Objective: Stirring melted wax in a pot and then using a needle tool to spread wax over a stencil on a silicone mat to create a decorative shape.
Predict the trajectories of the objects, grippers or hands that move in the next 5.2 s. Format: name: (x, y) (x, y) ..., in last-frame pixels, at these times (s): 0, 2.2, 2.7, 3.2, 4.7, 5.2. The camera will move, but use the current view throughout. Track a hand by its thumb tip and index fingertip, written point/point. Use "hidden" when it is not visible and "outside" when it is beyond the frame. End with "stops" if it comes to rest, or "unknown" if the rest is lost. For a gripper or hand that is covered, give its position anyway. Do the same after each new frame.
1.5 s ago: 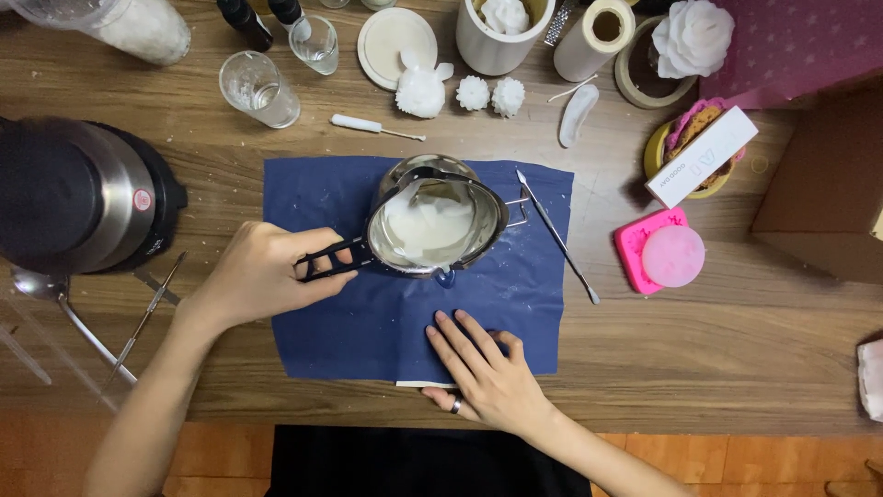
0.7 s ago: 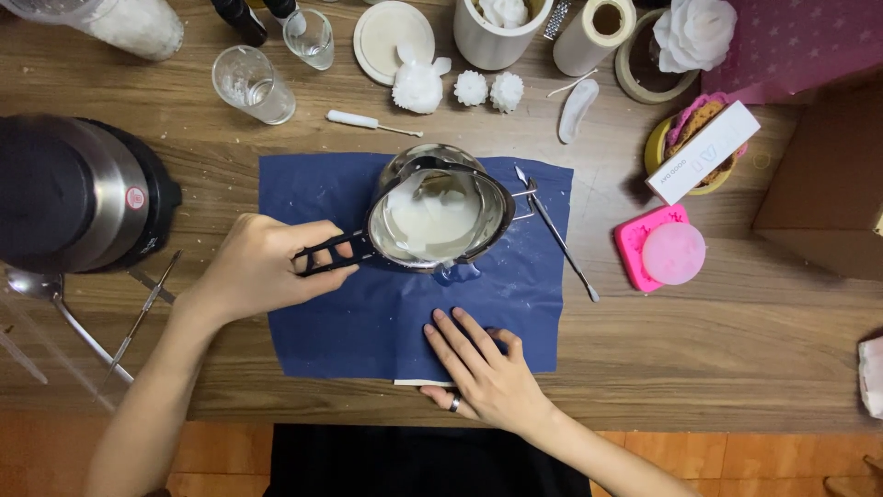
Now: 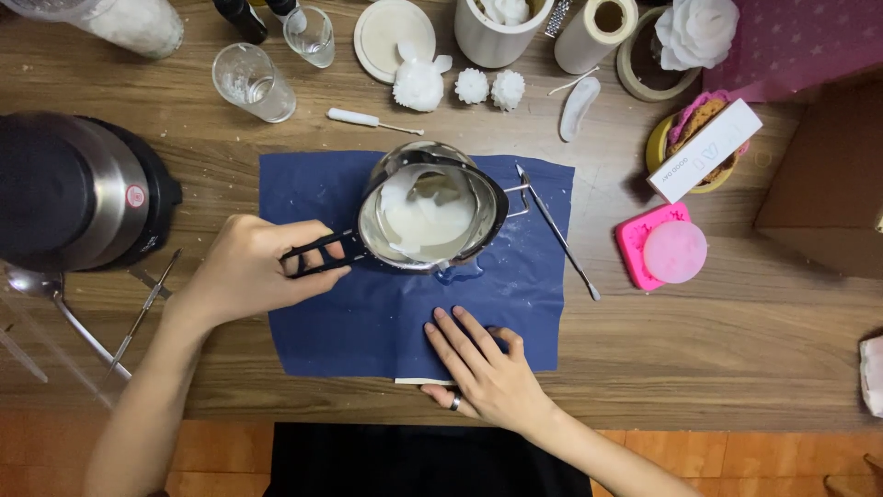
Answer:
steel melting pot with black handle: (429, 210) outside hidden hidden (47, 210) (47, 210)
blue silicone mat: (413, 280) (413, 280) (413, 280) (409, 265) (414, 237) (416, 219)
left hand: (345, 269)/(331, 265) outside unknown
right hand: (420, 388)/(428, 327) (481, 372)/(483, 357) (494, 367)/(482, 357) (483, 357)/(482, 352) (552, 278)/(550, 274) (545, 236)/(541, 229)

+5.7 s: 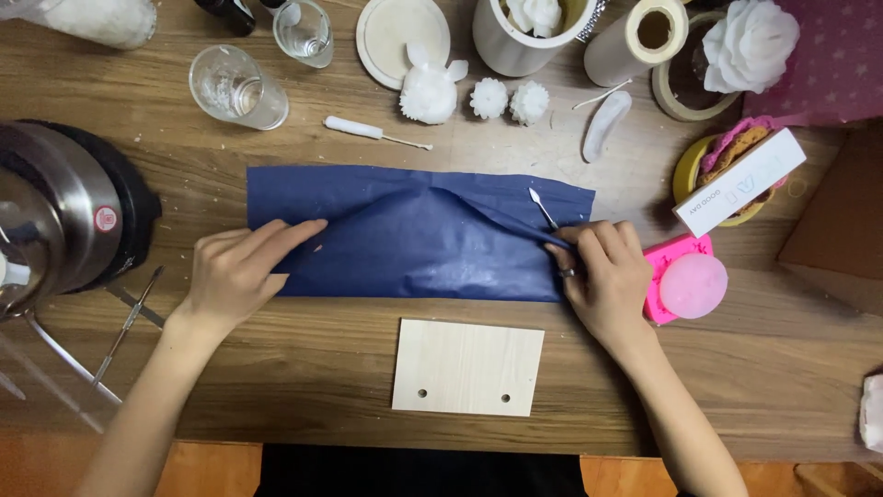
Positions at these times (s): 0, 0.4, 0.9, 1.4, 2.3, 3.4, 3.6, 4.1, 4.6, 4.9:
blue silicone mat: (418, 237) (382, 227) stops
pale wooden board with two holes: (468, 367) (468, 367) (463, 369) (529, 175) (478, 236) (474, 252) (473, 253) stops
left hand: (294, 233)/(315, 226) (340, 275)/(339, 248) (410, 329)/(415, 288) (404, 303)/(410, 274) (395, 341)/(390, 280) (428, 329)/(437, 240) stops
right hand: (553, 242)/(561, 238) (530, 302)/(551, 287) (462, 430)/(455, 364) (498, 303)/(531, 208) (445, 329)/(462, 261) (441, 333)/(464, 272) stops

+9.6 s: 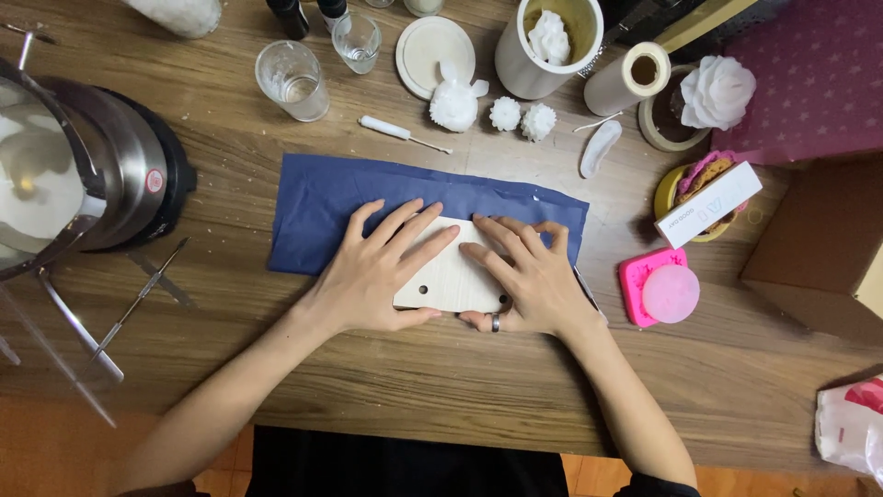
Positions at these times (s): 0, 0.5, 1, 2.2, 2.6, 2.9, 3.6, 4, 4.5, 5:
pale wooden board with two holes: (454, 268) (455, 268) (455, 268) (411, 278) (489, 302) (442, 439) (428, 384) (438, 387) stops
left hand: (438, 311)/(457, 233) (439, 311)/(457, 233) (439, 311)/(455, 233) (414, 277)/(420, 199) (430, 279)/(440, 224) (456, 317)/(475, 248) (432, 310)/(455, 264) (427, 305)/(443, 265) (425, 305)/(432, 270) (427, 312)/(437, 273)
right hand: (456, 316)/(467, 250) (456, 315)/(462, 246) (456, 316)/(461, 246) (467, 324)/(472, 247) (598, 374)/(552, 249) (494, 472)/(483, 376) (434, 415)/(442, 347) (473, 350)/(479, 291) (459, 306)/(466, 263) (485, 275)/(495, 230)

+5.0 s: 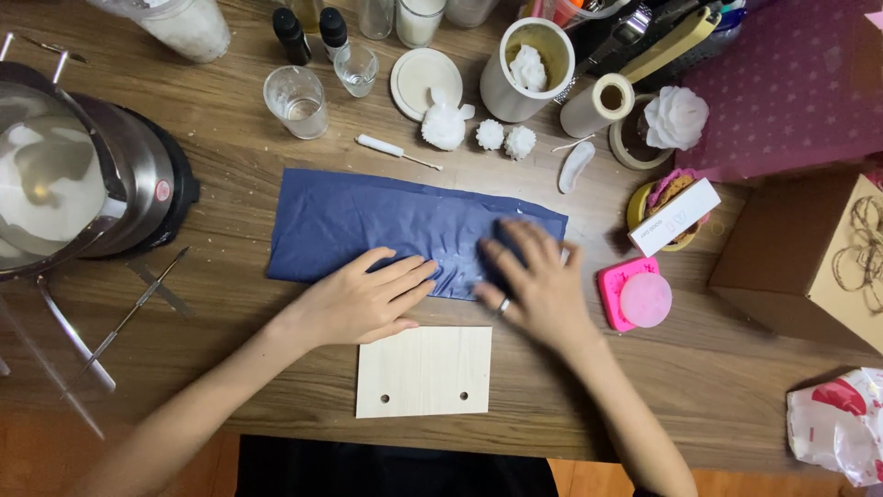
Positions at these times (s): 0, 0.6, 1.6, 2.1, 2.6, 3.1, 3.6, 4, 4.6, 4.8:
blue silicone mat: (418, 235) (418, 235) (425, 273) (421, 289) stops
metal carving tool with spear tip: (576, 287) (576, 287) (576, 287) (576, 287) (576, 287) (576, 287) (576, 287) (561, 234) (627, 269) (659, 256)
left hand: (421, 323)/(430, 286) (444, 302)/(455, 264) (382, 314)/(393, 318) (393, 385)/(388, 379) (408, 297)/(383, 312) (363, 237)/(364, 241) (361, 233)/(361, 239) (415, 285)/(423, 253) (457, 351)/(464, 280) (453, 345)/(463, 280)
right hand: (476, 286)/(484, 244) (500, 226)/(514, 211) (521, 368)/(510, 370) (517, 393)/(503, 400) (627, 275)/(625, 281) (570, 258)/(578, 258) (557, 258)/(566, 256) (547, 261)/(557, 261) (614, 260)/(619, 250) (638, 258)/(639, 227)

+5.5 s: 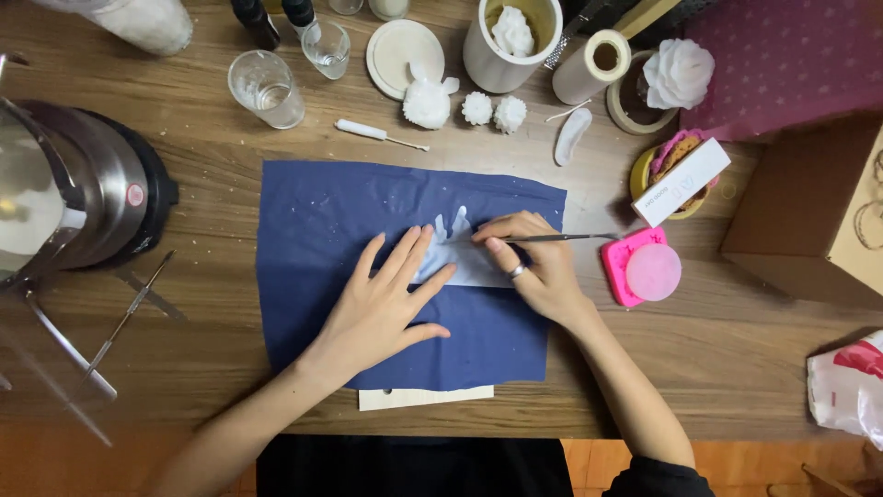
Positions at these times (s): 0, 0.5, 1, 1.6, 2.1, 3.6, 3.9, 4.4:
metal carving tool with spear tip: (549, 237) (534, 251) (521, 250) (523, 250) (549, 251) (542, 291) (553, 291) (544, 303)
right hand: (488, 239)/(477, 239) (472, 246)/(463, 247) (464, 244)/(460, 246) (466, 244)/(463, 246) (487, 242)/(484, 248) (509, 264)/(510, 268) (513, 262)/(514, 267) (509, 274)/(510, 276)

